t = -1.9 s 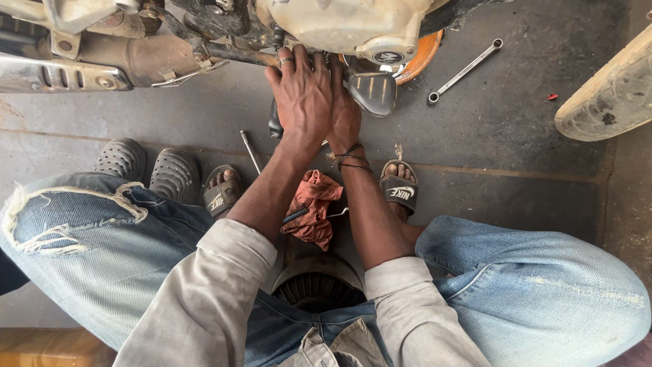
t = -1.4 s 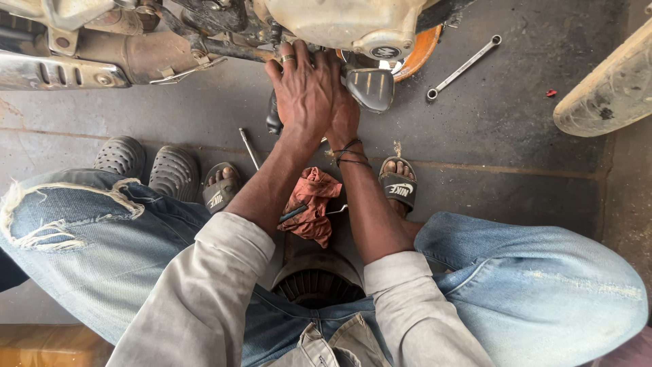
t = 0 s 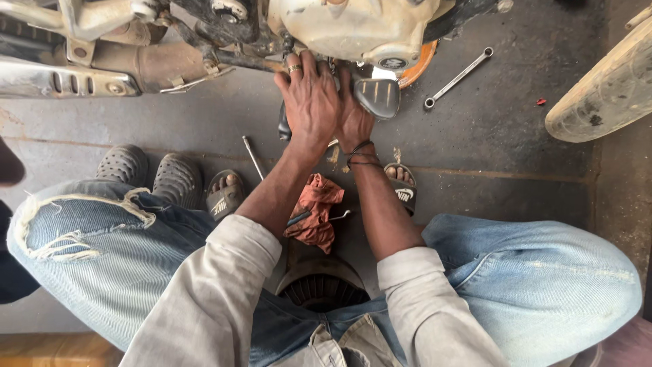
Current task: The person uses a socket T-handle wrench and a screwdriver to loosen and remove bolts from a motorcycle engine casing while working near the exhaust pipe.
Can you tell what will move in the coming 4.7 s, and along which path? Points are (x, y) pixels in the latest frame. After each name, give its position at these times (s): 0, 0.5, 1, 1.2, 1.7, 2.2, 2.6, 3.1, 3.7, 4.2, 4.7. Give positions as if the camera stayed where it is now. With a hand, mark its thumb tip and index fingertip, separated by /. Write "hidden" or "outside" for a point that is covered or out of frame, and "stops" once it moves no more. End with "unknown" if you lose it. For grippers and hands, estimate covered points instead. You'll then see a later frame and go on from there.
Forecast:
left hand: (328, 77)/(319, 75) (328, 77)/(319, 73) (334, 83)/(323, 73) (334, 85)/(326, 82) (328, 87)/(321, 84) (332, 88)/(319, 77) (333, 86)/(322, 84) (339, 104)/(342, 86) (320, 95)/(327, 89) (331, 81)/(335, 81) (330, 79)/(335, 82)
right hand: (316, 97)/(340, 62) (316, 97)/(338, 65) (320, 102)/(326, 81) (333, 94)/(338, 70) (325, 101)/(336, 76) (336, 89)/(332, 75) (334, 87)/(333, 79) (337, 90)/(337, 86) (339, 84)/(339, 80) stops

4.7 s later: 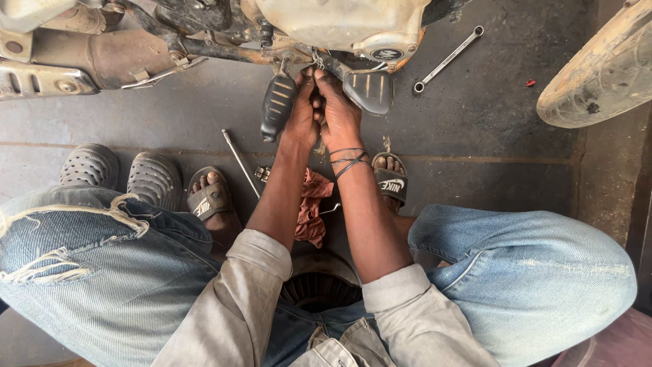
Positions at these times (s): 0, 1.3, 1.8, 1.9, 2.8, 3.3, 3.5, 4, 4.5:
left hand: (310, 73)/(315, 75) (317, 80)/(318, 65) (326, 76)/(329, 70) (323, 75)/(330, 70) (324, 76)/(322, 68) (321, 76)/(321, 71) (326, 80)/(321, 70) (327, 90)/(325, 70) (322, 71)/(321, 69)
right hand: (320, 74)/(321, 78) (320, 78)/(320, 80) (324, 83)/(327, 74) (323, 82)/(324, 74) (322, 83)/(318, 77) (321, 85)/(315, 80) (320, 86)/(316, 76) (317, 91)/(311, 86) (304, 97)/(308, 87)

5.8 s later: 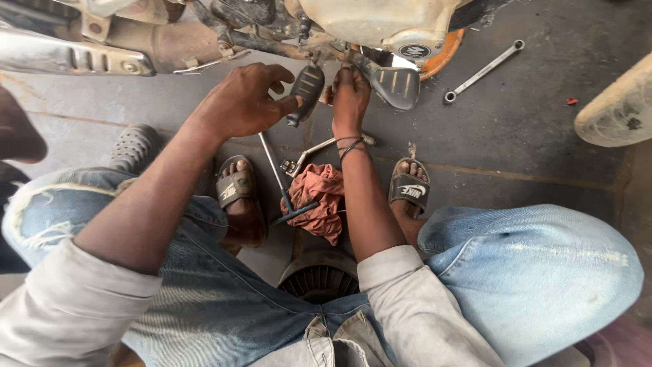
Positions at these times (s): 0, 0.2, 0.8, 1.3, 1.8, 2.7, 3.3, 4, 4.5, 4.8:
T-handle socket wrench with blue grip: (276, 172) (276, 172) (276, 172) (276, 172) (276, 172) (276, 172) (277, 192) (267, 182) (292, 200) (385, 192)
short twisted metal wire: (346, 63) hidden hidden hidden (350, 84) (288, 95) (247, 102) stops
left hand: (299, 101)/(295, 79) (306, 108)/(301, 70) (305, 118)/(306, 65) (302, 113)/(306, 63) (306, 110)/(308, 61) (282, 50)/(259, 47) (296, 59)/(267, 30) (290, 73)/(271, 60) (297, 53)/(288, 31) (302, 47)/(288, 14)
right hand: (349, 63)/(338, 81) (344, 62)/(340, 74) (359, 67)/(356, 76) (357, 78)/(354, 96) (345, 84)/(346, 102) (299, 169)/(302, 177) (280, 196)/(286, 193) (272, 191)/(281, 184) (325, 227)/(328, 207) (418, 249)/(421, 224)

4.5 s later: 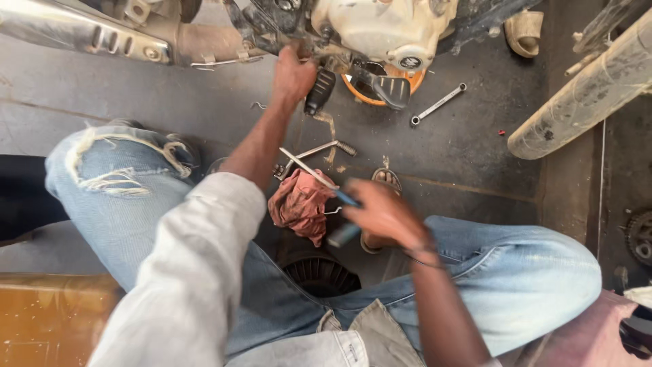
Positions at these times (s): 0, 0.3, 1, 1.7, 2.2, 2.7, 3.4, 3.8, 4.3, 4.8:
T-handle socket wrench with blue grip: (320, 179) (405, 172) (353, 135) (365, 124) (365, 126) (371, 123) (371, 125) (355, 125) (352, 124) (339, 120)
black rubber footpeg with metal bracket: (320, 90) (320, 90) (320, 90) (329, 99) (332, 101) (339, 100) (333, 98) (332, 106) (341, 102) (334, 105)
left hand: (315, 60)/(308, 41) (320, 56)/(308, 27) (324, 57)/(306, 24) (335, 80)/(336, 88) (346, 94)/(338, 103) (348, 96)/(337, 98) (349, 102)/(322, 93) (340, 90)/(319, 85) (350, 58)/(336, 42) (338, 56)/(335, 46)
right hand: (347, 206)/(347, 190) (430, 220)/(430, 202) (350, 184)/(353, 170) (361, 165)/(362, 154) (366, 169)/(367, 156) (374, 168)/(372, 157) (375, 168)/(372, 157) (352, 170)/(348, 158) (343, 172)/(337, 163) (337, 168)/(330, 157)

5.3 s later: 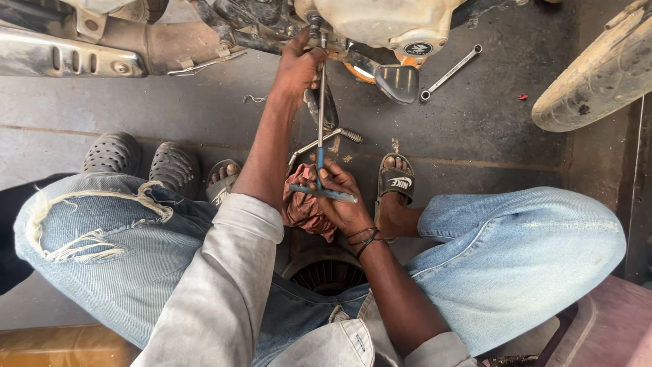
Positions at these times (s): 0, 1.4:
T-handle socket wrench with blue grip: (321, 122) (321, 149)
left hand: (323, 55)/(309, 30) (324, 78)/(303, 64)

